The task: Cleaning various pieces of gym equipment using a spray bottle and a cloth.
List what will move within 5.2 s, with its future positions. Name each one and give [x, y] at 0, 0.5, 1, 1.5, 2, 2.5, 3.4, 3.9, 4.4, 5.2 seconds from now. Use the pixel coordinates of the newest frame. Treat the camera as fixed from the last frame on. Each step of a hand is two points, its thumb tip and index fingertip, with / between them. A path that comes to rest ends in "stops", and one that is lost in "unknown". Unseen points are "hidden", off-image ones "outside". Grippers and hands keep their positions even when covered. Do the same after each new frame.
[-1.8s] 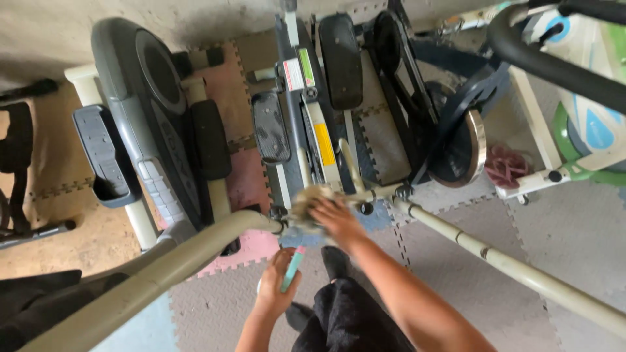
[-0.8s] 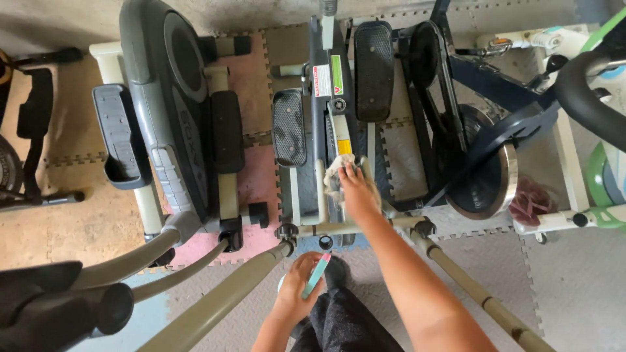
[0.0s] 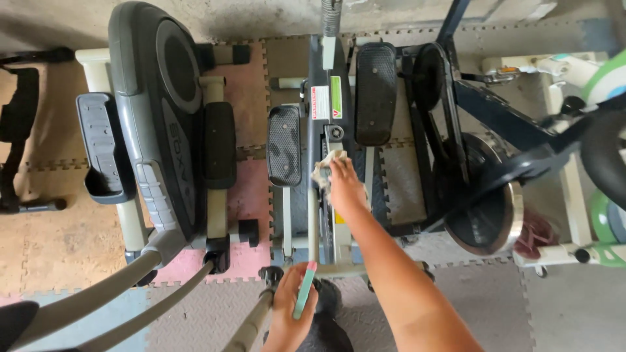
white spray bottle with teal and pink nozzle: [302, 296] [304, 298] [291, 332] outside outside [309, 333] outside outside [294, 333] [294, 336]
beige and dark cleaning cloth: [331, 171] [336, 161] [307, 205] [320, 249] [370, 255] [355, 270] [365, 257] [328, 241] [307, 237] [335, 287]
left hand: [309, 286]/[311, 267] [311, 289]/[312, 268] [300, 324]/[302, 304] outside/[291, 338] [308, 350]/[312, 326] [317, 327]/[322, 302] [299, 350]/[303, 326] outside/[299, 332] [303, 326]/[305, 301] [306, 330]/[310, 305]
right hand: [334, 182]/[332, 162] [322, 175]/[318, 164] [308, 223]/[296, 215] [326, 259]/[324, 247] [380, 253]/[380, 244] [366, 247]/[358, 251] [381, 247]/[375, 245] [328, 248]/[338, 233] [297, 236]/[298, 229] [330, 280]/[323, 275]

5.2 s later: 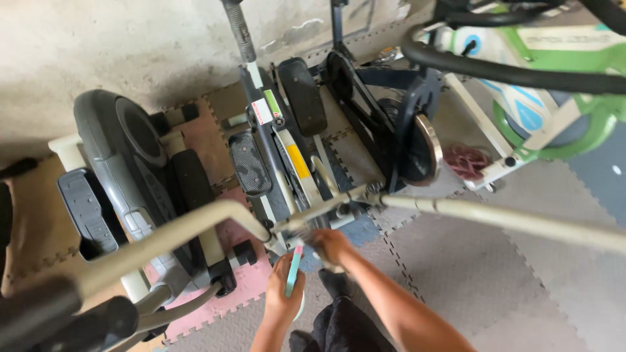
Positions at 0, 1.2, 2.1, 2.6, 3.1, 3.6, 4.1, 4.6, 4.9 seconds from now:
white spray bottle with teal and pink nozzle: [292, 281] [436, 298] [453, 298] [516, 326] outside [614, 278] [617, 296] outside outside
beige and dark cleaning cloth: [318, 246] [529, 191] [508, 212] [625, 248] outside outside outside outside outside
left hand: [299, 272]/[296, 253] [444, 277]/[446, 256] [461, 280]/[468, 259] [531, 303]/[551, 281] outside outside outside outside outside
right hand: [312, 241]/[306, 242] [482, 202]/[487, 186] [464, 223]/[459, 192] outside outside outside outside outside outside

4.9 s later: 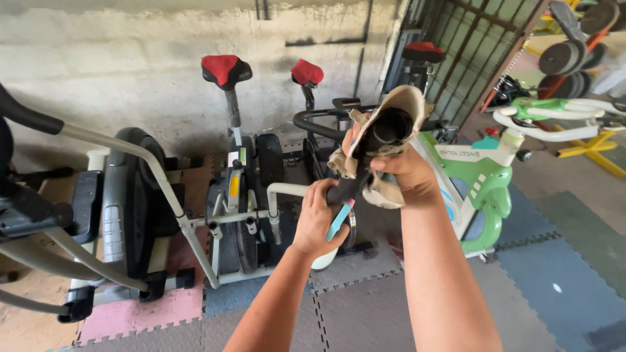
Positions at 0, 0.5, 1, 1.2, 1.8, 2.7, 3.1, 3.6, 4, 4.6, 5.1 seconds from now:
white spray bottle with teal and pink nozzle: [332, 239] [319, 256] [320, 262] [319, 263] [333, 253] [345, 250] [341, 244] [341, 238] [338, 244] [319, 264] [330, 308]
beige and dark cleaning cloth: [383, 142] [358, 176] [349, 199] [351, 201] [341, 198] [379, 254] [416, 181] [392, 156] [374, 168] [363, 201] [371, 275]
left hand: [343, 226]/[348, 207] [345, 233]/[342, 194] [345, 240]/[338, 196] [343, 239]/[338, 192] [355, 241]/[367, 222] [361, 234]/[370, 217] [358, 233]/[364, 217] [358, 229]/[364, 210] [360, 229]/[355, 189] [352, 238]/[348, 193] [346, 293]/[349, 271]
right hand: [378, 169]/[360, 134] [337, 169]/[364, 160] [338, 199]/[345, 184] [339, 196]/[346, 183] [316, 208]/[319, 196] [356, 225]/[358, 212] [389, 193]/[399, 170] [376, 176]/[379, 151] [351, 164]/[377, 152] [347, 196]/[369, 185] [373, 274]/[374, 268]

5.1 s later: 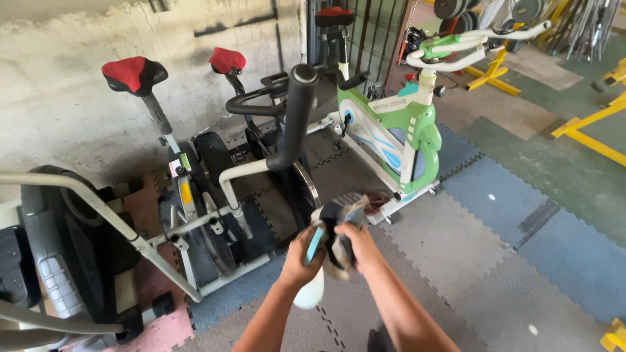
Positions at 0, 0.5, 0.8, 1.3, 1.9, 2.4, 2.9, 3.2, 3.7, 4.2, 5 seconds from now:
white spray bottle with teal and pink nozzle: [310, 269] [360, 232] [364, 195] [362, 160] [364, 107] [365, 88] [364, 92] [362, 98] [364, 100] [368, 87] [359, 99]
beige and dark cleaning cloth: [339, 230] [380, 205] [384, 175] [381, 153] [370, 95] [332, 104] [333, 96] [332, 104] [334, 105] [324, 97] [328, 103]
left hand: [321, 251]/[319, 231] [370, 220]/[368, 204] [371, 184]/[366, 172] [367, 147]/[364, 138] [370, 92]/[365, 88] [375, 76]/[370, 76] [371, 79]/[369, 81] [370, 85]/[369, 85] [372, 89]/[370, 89] [377, 77]/[372, 82] [368, 86]/[366, 87]
right hand: [341, 228]/[341, 223] [382, 196]/[375, 193] [390, 158]/[378, 161] [386, 133]/[376, 138] [384, 85]/[371, 96] [335, 102]/[332, 100] [331, 94]/[331, 94] [341, 110]/[336, 100] [336, 109]/[331, 101] [331, 102]/[323, 101] [335, 108]/[331, 105]

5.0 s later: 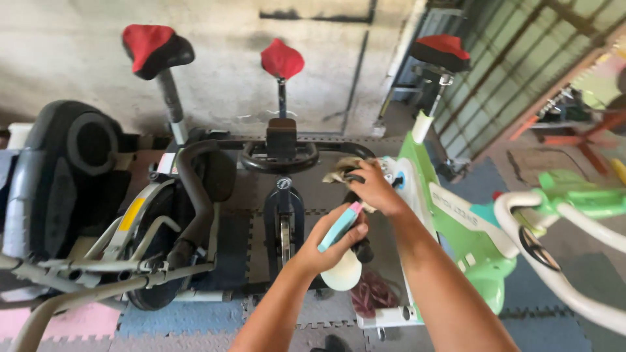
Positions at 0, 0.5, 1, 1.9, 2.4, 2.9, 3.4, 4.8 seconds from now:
white spray bottle with teal and pink nozzle: [339, 246] [345, 250] [341, 253] [305, 216] [286, 206] [282, 203] [282, 201] [296, 204]
beige and dark cleaning cloth: [345, 172] [347, 187] [354, 162] [347, 121] [332, 156] [327, 160] [325, 151] [317, 152]
left hand: [366, 231]/[365, 227] [368, 232]/[367, 232] [371, 236]/[366, 233] [320, 195]/[317, 187] [298, 197]/[297, 179] [295, 198]/[298, 187] [294, 193]/[298, 181] [304, 193]/[308, 182]
right hand: [352, 185]/[350, 176] [355, 208]/[355, 190] [363, 173]/[356, 151] [342, 132]/[343, 116] [337, 164]/[324, 140] [324, 173]/[323, 166] [340, 161]/[322, 147] [304, 128]/[315, 143]

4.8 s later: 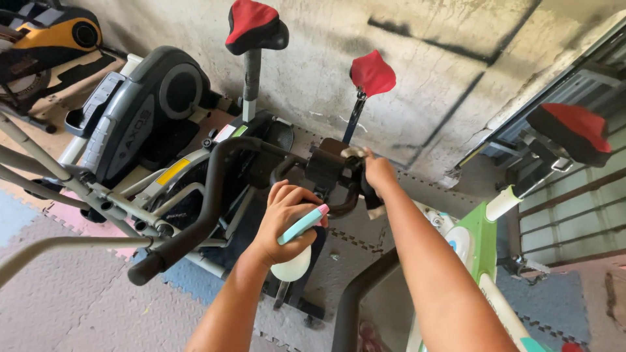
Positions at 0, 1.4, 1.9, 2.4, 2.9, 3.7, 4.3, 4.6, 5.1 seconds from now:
white spray bottle with teal and pink nozzle: [295, 242] [287, 241] [300, 237] [315, 240] [315, 240] [322, 238] [318, 240] [321, 240] [334, 242]
beige and dark cleaning cloth: [366, 179] [372, 182] [312, 153] [333, 147] [338, 151] [326, 139] [369, 155] [313, 164] [323, 170]
left hand: [311, 234]/[320, 225] [303, 236]/[312, 222] [314, 233]/[324, 218] [325, 236]/[335, 220] [324, 238]/[337, 222] [332, 235]/[342, 220] [328, 240]/[342, 219] [331, 242]/[343, 218] [343, 243]/[354, 221]
right hand: [363, 149]/[369, 168] [377, 166]/[382, 165] [312, 165]/[305, 147] [335, 146]/[325, 138] [342, 150]/[332, 142] [320, 130]/[329, 130] [372, 151]/[366, 150] [319, 171]/[315, 145] [322, 181]/[323, 165]

